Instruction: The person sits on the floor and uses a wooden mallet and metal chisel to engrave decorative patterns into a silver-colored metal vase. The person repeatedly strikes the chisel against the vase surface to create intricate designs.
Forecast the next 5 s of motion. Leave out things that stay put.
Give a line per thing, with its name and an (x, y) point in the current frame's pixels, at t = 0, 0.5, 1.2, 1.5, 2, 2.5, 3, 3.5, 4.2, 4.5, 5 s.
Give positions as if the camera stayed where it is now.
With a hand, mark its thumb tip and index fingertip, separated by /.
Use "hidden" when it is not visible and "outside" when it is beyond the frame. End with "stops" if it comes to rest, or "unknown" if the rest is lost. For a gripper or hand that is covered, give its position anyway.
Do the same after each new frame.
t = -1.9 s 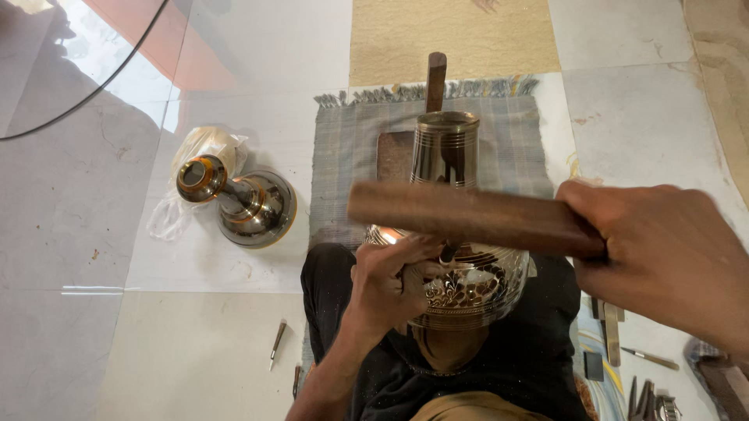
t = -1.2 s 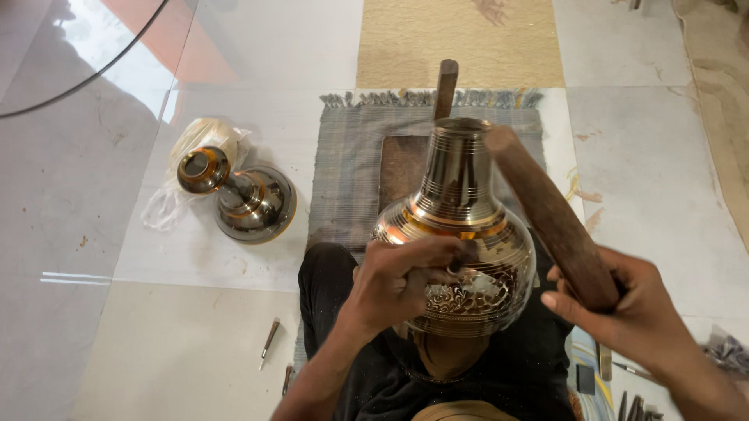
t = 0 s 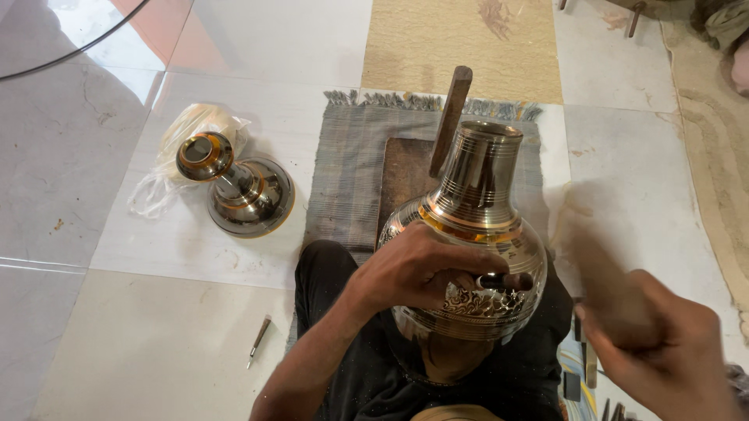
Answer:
wooden mallet stick: (606, 271) (609, 292) (588, 305) (668, 346) (705, 345) (604, 324) (690, 383) (648, 357) (700, 393) (608, 360) (671, 417)
dark-handled engraving chisel: (503, 281) (506, 289) (501, 296) (513, 301) (519, 285) (506, 286) (526, 287) (525, 291) (525, 302) (524, 303) (527, 314)
left hand: (457, 279)/(501, 264) (454, 280)/(506, 272) (457, 282)/(511, 278) (455, 291)/(516, 283) (463, 285)/(520, 272) (464, 282)/(516, 275) (476, 278)/(532, 273) (465, 277)/(533, 278) (465, 277)/(529, 286) (476, 277)/(535, 293) (483, 281)/(532, 299)
right hand: (593, 320)/(605, 295) (598, 333)/(610, 308) (632, 365)/(635, 342) (627, 352)/(637, 342) (620, 348)/(628, 340) (623, 374)/(632, 350) (605, 356)/(626, 343) (612, 365)/(624, 356) (635, 370)/(646, 376) (621, 409)/(627, 373) (621, 397)/(633, 379)

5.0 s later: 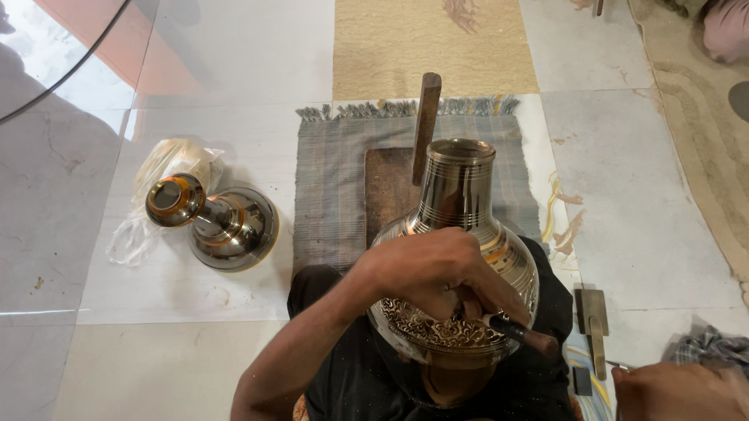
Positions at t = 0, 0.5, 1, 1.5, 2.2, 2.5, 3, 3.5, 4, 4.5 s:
wooden mallet stick: (679, 398) (613, 367) (611, 371) (586, 348) (631, 344) (621, 357) (679, 385) (595, 358) (621, 395) (630, 387)
dark-handled engraving chisel: (520, 333) (533, 341) (530, 339) (529, 317) (513, 315) (518, 320) (518, 329) (518, 334) (520, 340) (529, 341)
left hand: (471, 301)/(522, 318) (481, 309)/(542, 326) (474, 307)/(536, 323) (476, 306)/(538, 303) (456, 301)/(517, 301) (450, 305)/(519, 301) (455, 306)/(518, 309) (472, 306)/(525, 320) (477, 304)/(529, 322) (482, 308)/(537, 324)
right hand: (628, 382)/(637, 362) (619, 388)/(631, 369) (600, 379)/(613, 360) (568, 376)/(582, 359) (617, 377)/(634, 357) (619, 387)/(616, 354) (620, 390)/(625, 372) (605, 390)/(616, 367) (602, 371)/(608, 365) (598, 372)/(613, 362)

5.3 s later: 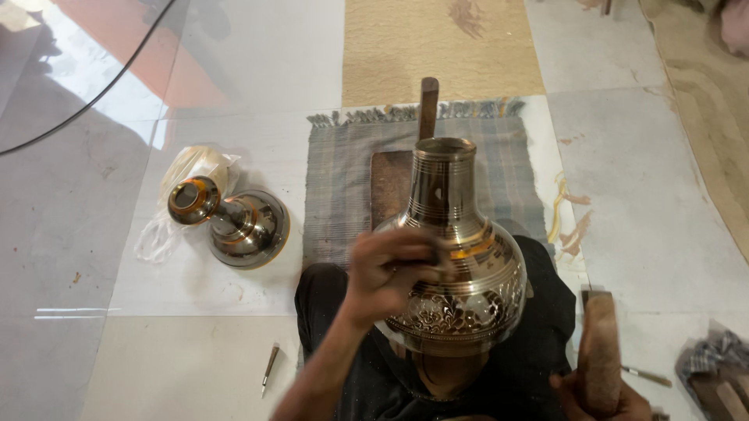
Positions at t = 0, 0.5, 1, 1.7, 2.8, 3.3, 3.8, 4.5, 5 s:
wooden mallet stick: (600, 353) (515, 275) (314, 268) (355, 295) (390, 291) (377, 284) (371, 293) (416, 263) (417, 259)
dark-handled engraving chisel: (431, 257) (367, 303) (371, 307) (386, 320) (391, 322) (391, 317) (390, 309) (389, 299) (392, 301)
left hand: (441, 249)/(449, 237) (389, 303)/(375, 288) (385, 307)/(380, 293) (381, 316)/(368, 290) (381, 326)/(368, 285) (379, 315)/(389, 304) (384, 324)/(396, 302) (387, 295)/(393, 289) (397, 297)/(397, 285)
right hand: (566, 387)/(579, 381) (537, 354)/(536, 308) (444, 313)/(407, 270) (438, 295)/(409, 263) (449, 284)/(429, 250) (465, 298)/(438, 266) (462, 317)/(440, 270) (484, 273)/(458, 256) (485, 258)/(453, 226)

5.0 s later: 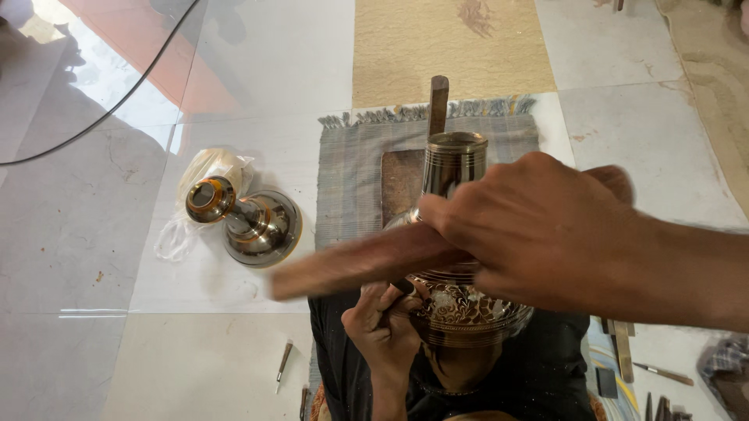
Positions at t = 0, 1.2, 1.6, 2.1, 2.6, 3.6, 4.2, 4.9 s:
wooden mallet stick: (427, 243) (430, 243) (432, 245) (367, 229) (426, 238) (514, 226) (507, 193) (459, 188)
dark-handled engraving chisel: (403, 287) (409, 280) (411, 281) (410, 271) (420, 274) (438, 272) (438, 244) (431, 240)
left hand: (408, 283)/(408, 270) (401, 276)/(402, 254) (400, 280)/(404, 254) (399, 278)/(395, 251) (409, 266)/(416, 254) (403, 286)/(427, 268) (412, 257)/(425, 225) (414, 254)/(424, 223)
right hand: (495, 240)/(462, 211) (505, 244)/(475, 221) (508, 251)/(484, 223) (491, 261)/(482, 229) (529, 262)/(519, 236) (587, 271)/(574, 239) (596, 234)/(570, 212) (520, 243)/(518, 217)

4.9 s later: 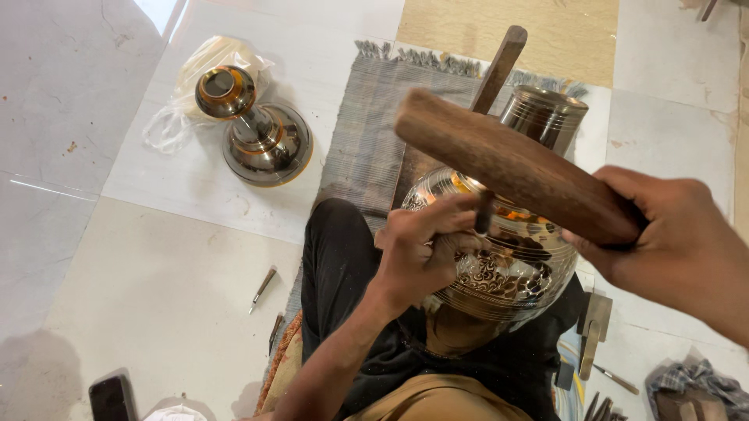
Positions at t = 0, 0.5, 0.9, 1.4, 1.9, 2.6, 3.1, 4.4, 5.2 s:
wooden mallet stick: (521, 170) (571, 153) (506, 200) (560, 158) (544, 199) (570, 227) (691, 228) (584, 231) (665, 241)
dark-handled engraving chisel: (485, 214) (489, 227) (484, 233) (494, 227) (493, 232) (495, 240) (512, 242) (490, 211) (514, 241)
left hand: (457, 224)/(487, 194) (449, 236)/(486, 209) (451, 235)/(485, 202) (448, 242)/(489, 210) (443, 248)/(492, 209) (453, 239)/(499, 225) (462, 244)/(509, 225) (458, 223)/(490, 194) (455, 243)/(515, 223)
right hand: (568, 244)/(574, 217) (574, 259)/(596, 233) (606, 264)/(601, 245) (584, 247)/(600, 218) (611, 265)/(611, 239) (626, 283)/(629, 263) (634, 291)/(647, 291) (615, 305)/(624, 283) (632, 298)/(643, 288)

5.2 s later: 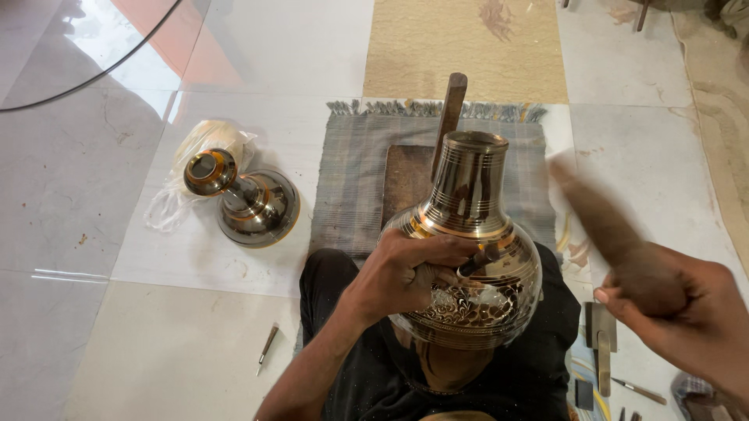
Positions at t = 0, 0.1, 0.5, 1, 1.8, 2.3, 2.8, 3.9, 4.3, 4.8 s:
wooden mallet stick: (618, 236) (569, 264) (587, 266) (651, 277) (597, 305) (590, 314) (655, 313) (572, 335) (635, 363) outside
dark-handled engraving chisel: (477, 260) (471, 266) (477, 265) (480, 268) (479, 278) (486, 284) (493, 282) (516, 330) (524, 345) (520, 348)
large engraved silver vase: (465, 243) (464, 244) (462, 244) (463, 242) (463, 244) (463, 246) (462, 245) (461, 240) (453, 240) (449, 238)
left hand: (427, 270)/(474, 243) (430, 262)/(472, 243) (432, 265)/(479, 252) (438, 280)/(477, 250) (441, 279)/(481, 262) (437, 277)/(482, 265) (448, 273)/(491, 265) (445, 319)/(507, 309) (466, 311)/(516, 318) (460, 315)/(513, 321)
right hand: (601, 295)/(609, 284) (618, 323)/(621, 311) (626, 318)/(627, 300) (623, 315)/(632, 303) (627, 343)/(631, 322) (629, 369)/(627, 343) (614, 334)/(627, 332) (533, 383)/(547, 371) (566, 381)/(581, 379) (582, 379)/(607, 393)

